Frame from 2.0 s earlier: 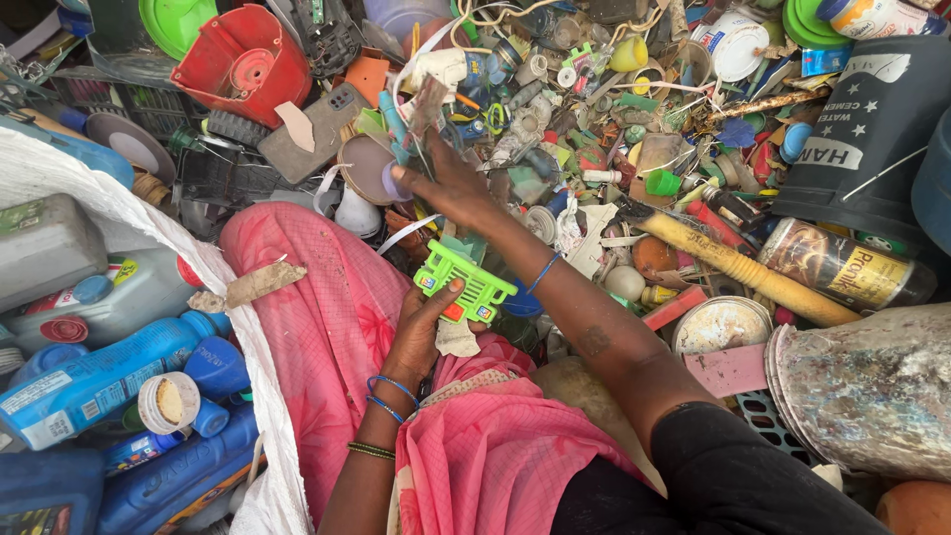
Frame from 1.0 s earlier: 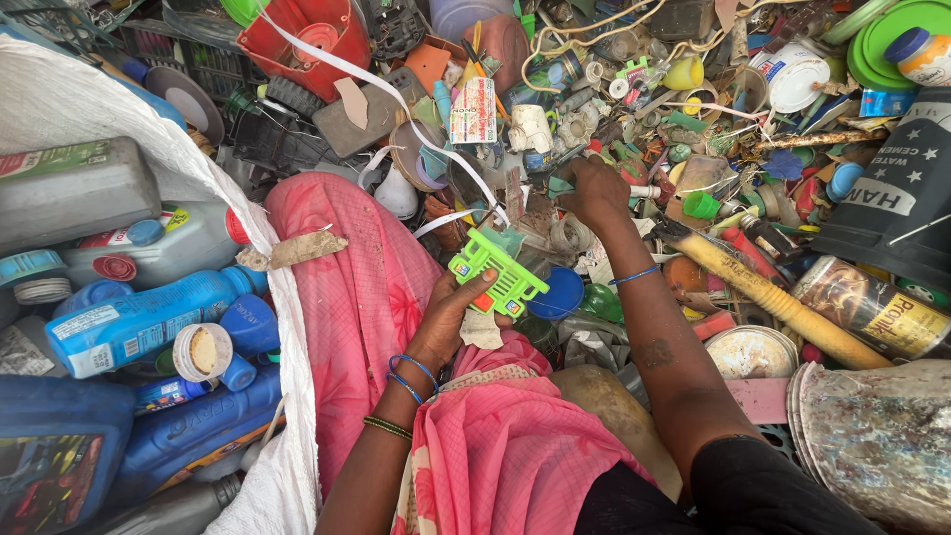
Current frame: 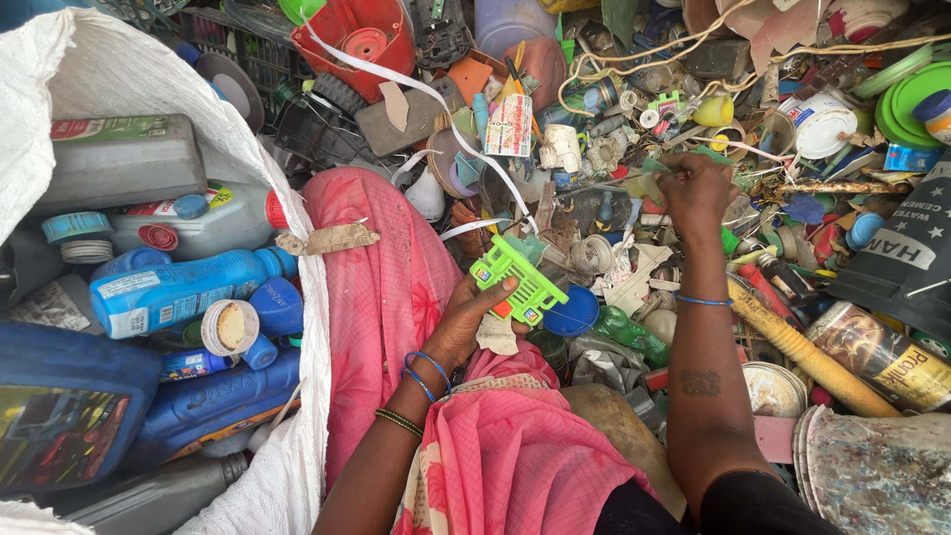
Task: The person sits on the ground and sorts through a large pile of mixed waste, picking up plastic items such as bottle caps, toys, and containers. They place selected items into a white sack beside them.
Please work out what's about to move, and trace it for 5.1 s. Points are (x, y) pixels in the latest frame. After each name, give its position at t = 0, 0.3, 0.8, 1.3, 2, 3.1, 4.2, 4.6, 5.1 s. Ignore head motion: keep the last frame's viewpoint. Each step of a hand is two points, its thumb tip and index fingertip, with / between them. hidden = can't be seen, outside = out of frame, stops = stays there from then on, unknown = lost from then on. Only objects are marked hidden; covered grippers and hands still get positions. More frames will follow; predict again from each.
green plastic toy jeep piece: (519, 281) (505, 269) (498, 261) (503, 260) (500, 260) (479, 264) (502, 266) stops
yellow-green plastic shard: (645, 181) (579, 172) (496, 311) (499, 313) (496, 313) (487, 324) (506, 332) stops
whitish plastic shard: hidden hidden hidden hidden (592, 141) (498, 269) (521, 271) stops
left hand: (511, 281)/(518, 275) (484, 264)/(500, 255) (497, 270)/(499, 256) (496, 271)/(499, 255) (492, 269)/(500, 259) (493, 272)/(486, 243) (515, 274)/(511, 252) stops
right hand: (655, 177)/(665, 163) (612, 166)/(620, 120) (555, 209)/(537, 178) (541, 222)/(552, 170) (605, 162)/(604, 135) (618, 203)/(650, 181) (639, 189)/(635, 183) (580, 218)/(579, 204) (581, 227)/(584, 212)

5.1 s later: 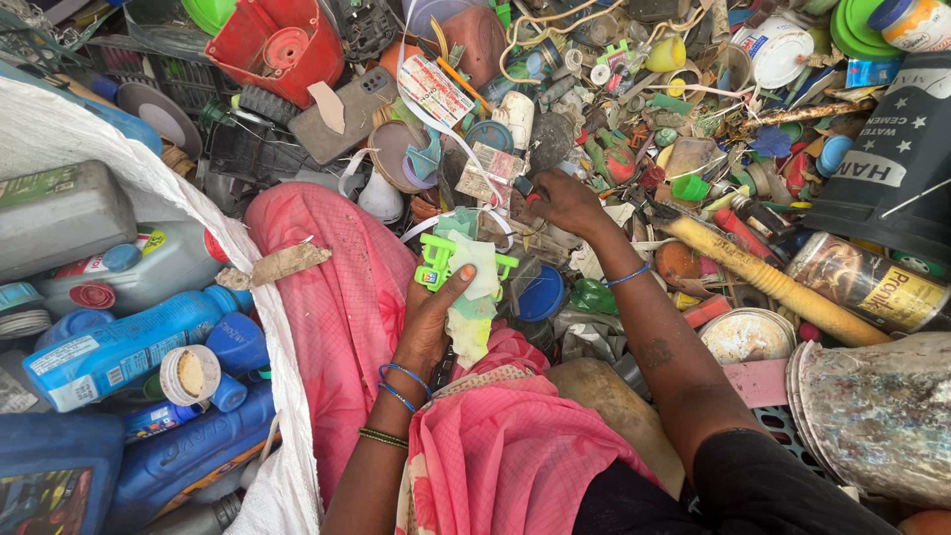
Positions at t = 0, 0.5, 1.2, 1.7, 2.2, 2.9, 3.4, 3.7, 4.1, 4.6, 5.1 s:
green plastic toy jeep piece: (456, 263) (454, 262) (455, 262) (453, 264) (451, 267) (447, 263) (431, 244) (425, 247) (416, 251) (442, 248) (446, 252)
yellow-green plastic shard: (471, 327) (471, 325) (469, 325) (471, 327) (468, 331) (464, 326) (460, 305) (458, 306) (449, 311) (462, 314) (467, 317)
whitish plastic shard: (477, 265) (475, 264) (475, 265) (476, 266) (473, 269) (468, 266) (471, 250) (463, 250) (453, 256) (465, 249) (469, 252)
red and yellow bottle caps: hidden (610, 127) (626, 122) (637, 119) (648, 118) (666, 91) (489, 78) (285, 63) (100, 263) stops
left hand: (468, 269)/(464, 248) (466, 269)/(462, 246) (466, 269)/(465, 250) (469, 271)/(460, 247) (466, 270)/(459, 247) (462, 269)/(455, 245) (457, 264)/(444, 224) (451, 264)/(439, 226) (441, 264)/(432, 230) (457, 251)/(450, 227) (465, 254)/(460, 233)
right hand: (537, 204)/(538, 187) (618, 130)/(618, 138) (575, 141)/(584, 132) (642, 111)/(646, 104) (652, 97)/(652, 90) (651, 92)/(687, 73) (538, 72)/(547, 71) (177, 156)/(208, 133) (159, 207)/(85, 131) (700, 206)/(728, 187) (513, 196)/(534, 162)

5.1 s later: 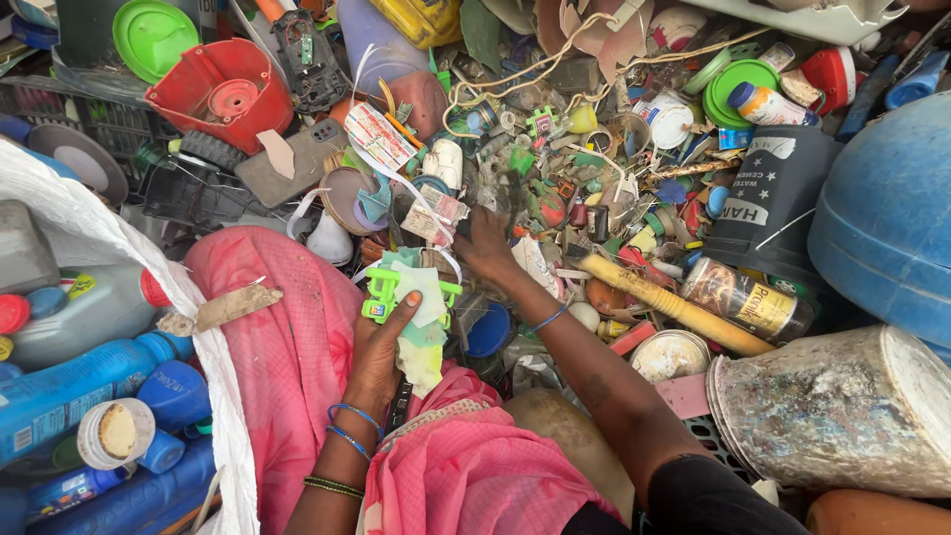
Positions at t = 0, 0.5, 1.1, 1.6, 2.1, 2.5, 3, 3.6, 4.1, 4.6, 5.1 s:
green plastic toy jeep piece: (398, 294) (406, 292) (402, 296) (409, 300) (412, 293) (415, 290) (418, 290) (414, 290) (414, 296) (376, 267) (382, 284)
yellow-green plastic shard: (421, 358) (427, 354) (425, 358) (430, 362) (433, 354) (437, 351) (438, 351) (435, 351) (439, 357) (418, 325) (429, 321)
whitish plastic shard: (421, 294) (428, 291) (426, 296) (432, 302) (433, 293) (436, 289) (437, 290) (436, 289) (441, 297) (415, 267) (428, 273)
light blue plastic cap: (718, 201) (718, 201) (718, 201) (718, 201) (718, 201) (718, 201) (718, 201) (704, 209) (570, 188) (390, 160) outside
left hand: (418, 295)/(411, 276) (420, 294)/(414, 275) (420, 301)/(410, 280) (425, 302)/(413, 280) (431, 296)/(423, 280) (433, 294)/(426, 278) (433, 295)/(429, 284) (433, 293)/(429, 282) (433, 300)/(425, 282) (407, 283)/(391, 253) (419, 278)/(404, 251)
right hand: (459, 241)/(478, 209) (651, 221)/(661, 201) (618, 143)/(619, 122) (567, 194)/(564, 185) (497, 268)/(477, 244) (605, 165)/(605, 169) (673, 192)/(689, 167) (623, 200)/(634, 181) (682, 206)/(694, 201) (382, 181)/(391, 157) outside

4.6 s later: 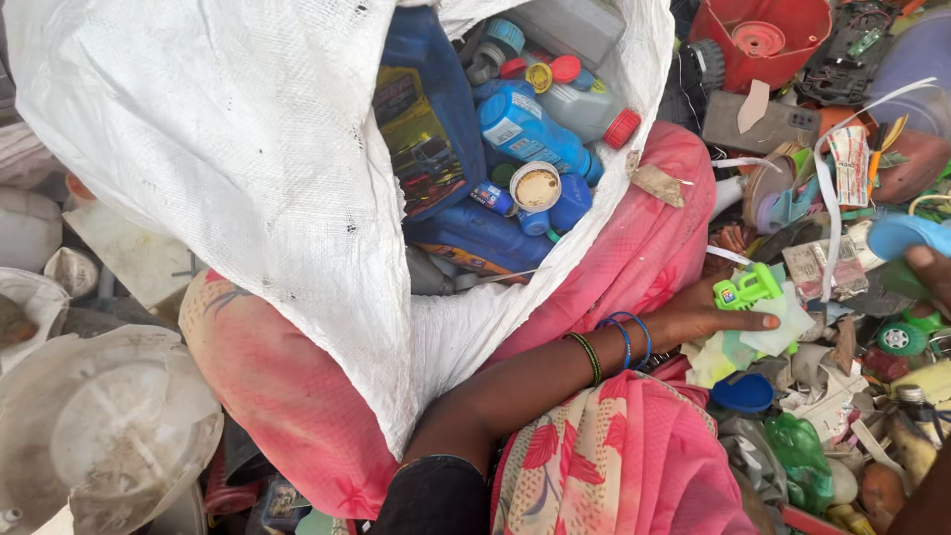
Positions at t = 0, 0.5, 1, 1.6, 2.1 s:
green plastic toy jeep piece: (749, 288) (719, 302) (780, 329) (788, 349) (789, 348)
yellow-green plastic shard: (719, 357) (716, 363) (738, 391) (744, 407) (743, 406)
whitish plastic shard: (780, 322) (792, 339) (806, 357) (811, 374) (808, 372)
light blue plastic cap: (906, 238) (515, 54) (576, 111) hidden hidden
left hand: (768, 325)/(765, 292) (761, 332)/(765, 301) (797, 355)/(798, 326) (813, 373)/(809, 340) (813, 370)/(806, 339)
right hand: (890, 246)/(914, 237) (527, 75)/(530, 24) outside outside outside

